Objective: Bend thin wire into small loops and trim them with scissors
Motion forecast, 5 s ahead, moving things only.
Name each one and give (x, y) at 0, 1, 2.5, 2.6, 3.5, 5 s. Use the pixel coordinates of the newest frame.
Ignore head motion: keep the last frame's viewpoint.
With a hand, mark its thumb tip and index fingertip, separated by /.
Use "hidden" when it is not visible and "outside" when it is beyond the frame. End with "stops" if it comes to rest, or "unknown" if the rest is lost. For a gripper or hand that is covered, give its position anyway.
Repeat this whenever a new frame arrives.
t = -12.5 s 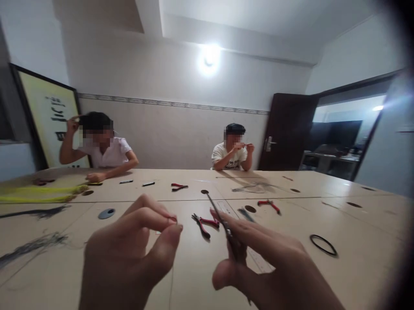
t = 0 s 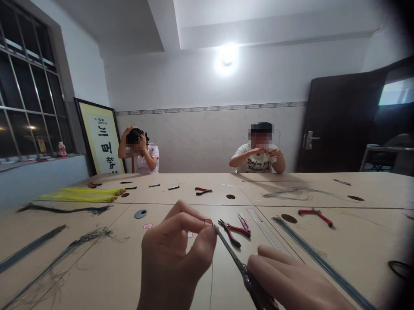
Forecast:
silver metal scissors: hidden (246, 289) (256, 284) stops
thin wire with small loop: (208, 223) hidden hidden hidden hidden (199, 193)

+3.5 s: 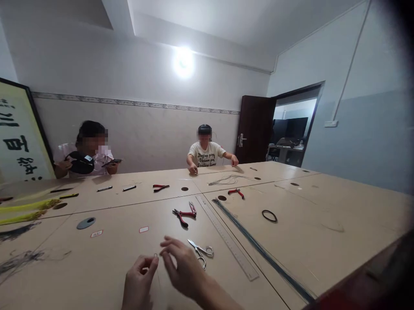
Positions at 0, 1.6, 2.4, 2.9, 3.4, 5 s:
thin wire with small loop: hidden (149, 191) hidden hidden (164, 195) (158, 192)
left hand: (156, 251)/(155, 264) (145, 186)/(145, 196) unknown
right hand: (161, 256)/(158, 255) (166, 202)/(160, 202) unknown

